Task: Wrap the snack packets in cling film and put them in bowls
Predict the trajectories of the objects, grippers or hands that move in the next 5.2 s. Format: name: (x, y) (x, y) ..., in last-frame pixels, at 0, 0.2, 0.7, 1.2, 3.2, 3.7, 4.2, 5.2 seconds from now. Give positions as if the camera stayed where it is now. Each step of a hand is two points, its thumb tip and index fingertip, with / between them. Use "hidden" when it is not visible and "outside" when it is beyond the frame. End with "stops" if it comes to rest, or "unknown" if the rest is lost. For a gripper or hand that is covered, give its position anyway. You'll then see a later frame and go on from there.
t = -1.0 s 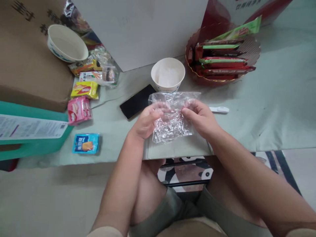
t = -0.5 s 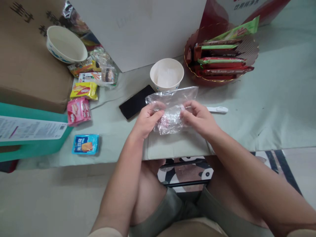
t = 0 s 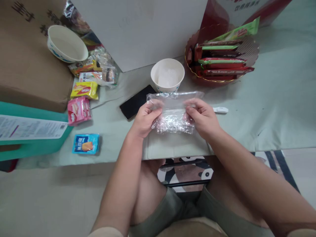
clear cling film sheet: (174, 115) (176, 118) (175, 110) (182, 111) hidden hidden hidden hidden
blue snack packet: (86, 144) (86, 144) (86, 144) (86, 144) (86, 144) (84, 148) (127, 118) (174, 106)
clear cling film sheet: hidden hidden hidden hidden hidden hidden (110, 131) (176, 106)
white utility knife: (219, 110) (219, 110) (219, 110) (219, 110) (219, 110) (219, 110) (214, 107) (208, 104)
left hand: (165, 110)/(162, 107) (162, 110)/(160, 110) (167, 116)/(161, 106) (177, 113)/(174, 107) (146, 103)/(144, 108) (117, 107)/(114, 114) (142, 109)/(140, 116) (174, 101)/(176, 97)
right hand: (183, 108)/(183, 107) (188, 109)/(188, 109) (182, 112)/(188, 101) (175, 116)/(184, 118) (110, 82)/(115, 84) (81, 154)/(78, 150) (101, 131)/(101, 101) (211, 109)/(209, 107)

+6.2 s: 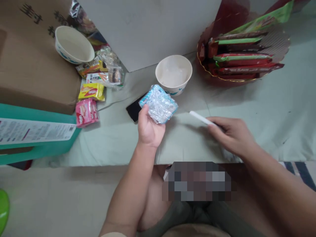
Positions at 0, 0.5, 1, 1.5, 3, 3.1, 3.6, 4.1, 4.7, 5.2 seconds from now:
blue snack packet: (159, 104) (192, 119) (193, 122) (195, 123) (196, 117) (197, 117) (192, 118) (191, 122) (185, 133) (187, 132)
clear cling film sheet: (159, 105) (191, 119) (186, 121) (182, 120) (190, 118) (188, 116) (186, 113) (178, 120) (183, 138) (185, 140)
white utility knife: (205, 120) (211, 112) (219, 113) stops
left hand: (149, 100)/(155, 93) (197, 128)/(187, 111) (179, 114)/(179, 118) (167, 111)/(166, 115) (156, 109)/(155, 118) (153, 113)/(154, 118) (176, 120)/(173, 102) (158, 101)/(161, 106) (173, 116)/(168, 119) (179, 121)/(175, 122)
right hand: (206, 125)/(200, 125) (219, 113)/(213, 111) (200, 127)/(195, 112) (213, 120)/(211, 121) (235, 94)/(229, 93) (246, 97)/(235, 91) (196, 122)/(191, 104) (199, 140)/(193, 144) (187, 140)/(181, 121) (190, 137)/(185, 115)

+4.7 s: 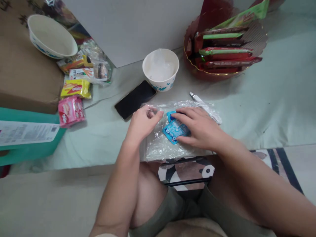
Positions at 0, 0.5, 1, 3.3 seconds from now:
blue snack packet: (175, 128) (176, 127) (181, 124) (279, 5)
clear cling film sheet: (173, 134) (173, 135) (172, 131) (180, 130)
left hand: (162, 112)/(158, 115) (166, 115)/(164, 117) (157, 107)/(154, 112) (158, 108)/(157, 110)
right hand: (177, 135)/(170, 116) (180, 132)/(174, 110) (182, 128)/(182, 119) (268, 21)/(274, 17)

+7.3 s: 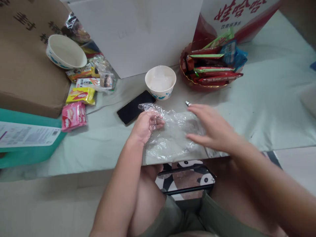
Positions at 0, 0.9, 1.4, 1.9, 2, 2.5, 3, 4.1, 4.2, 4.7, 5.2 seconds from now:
clear cling film sheet: (175, 133) (170, 126) (168, 128) (177, 128) (178, 126) (177, 127) (182, 132) (192, 131) (196, 131) (195, 128) (197, 125)
left hand: (157, 113)/(155, 115) (149, 111)/(150, 115) (145, 109)/(146, 113) (154, 113)/(156, 117) (156, 114)/(157, 118) (156, 112)/(154, 119) (147, 108)/(148, 115) (158, 135)/(154, 134) (158, 132)/(154, 131) (154, 122)/(153, 125) (166, 125)/(160, 126)
right hand: (190, 128)/(186, 107) (181, 143)/(175, 142) (187, 143)/(185, 139) (198, 123)/(200, 101) (200, 118)/(204, 98) (192, 158)/(186, 155) (207, 158)/(207, 165) (233, 125)/(231, 129) (236, 124)/(232, 130) (233, 114)/(228, 121) (229, 111)/(226, 116)

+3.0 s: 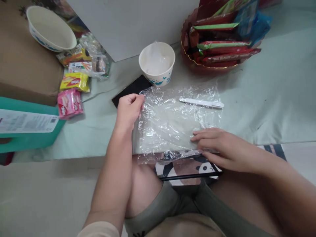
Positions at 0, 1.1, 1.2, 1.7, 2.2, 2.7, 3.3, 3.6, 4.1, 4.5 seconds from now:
clear cling film sheet: (178, 122) (187, 121) (192, 121) (192, 118) (195, 114) (199, 120) (184, 118) (192, 124) (194, 127) (193, 129)
left hand: (142, 95)/(142, 103) (149, 125)/(146, 124) (150, 121)/(146, 121) (148, 111)/(147, 114) (160, 114)/(154, 115) (155, 118)/(150, 114) (173, 145)/(171, 138) (178, 167)/(181, 137) (172, 135)/(174, 137) (180, 136)/(179, 140)
right hand: (203, 149)/(202, 157) (236, 115)/(234, 120) (240, 114)/(235, 121) (238, 102)/(231, 110) (235, 98)/(230, 105) (241, 113)/(251, 97) (180, 151)/(175, 145) (197, 144)/(195, 146) (200, 149)/(198, 139) (206, 135)/(208, 126)

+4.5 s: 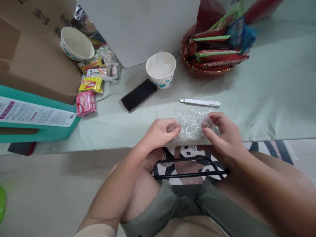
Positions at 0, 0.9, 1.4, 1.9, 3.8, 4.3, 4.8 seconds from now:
clear cling film sheet: (191, 125) (192, 120) (186, 121) (186, 147) hidden hidden hidden
brown snack packet in cling film: (112, 71) (112, 71) (112, 71) (112, 71) (112, 71) (111, 77) (164, 108)
left hand: (179, 130)/(179, 134) (185, 139)/(189, 134) (170, 121)/(172, 116) (172, 102)/(174, 104) (111, 91)/(117, 97) (101, 93)/(105, 100) (141, 90)/(144, 91)
right hand: (202, 128)/(204, 121) (194, 137)/(190, 136) (201, 119)/(203, 109) (192, 143)/(187, 143) (116, 71)/(119, 59) (109, 85)/(107, 78) (162, 120)/(156, 103)

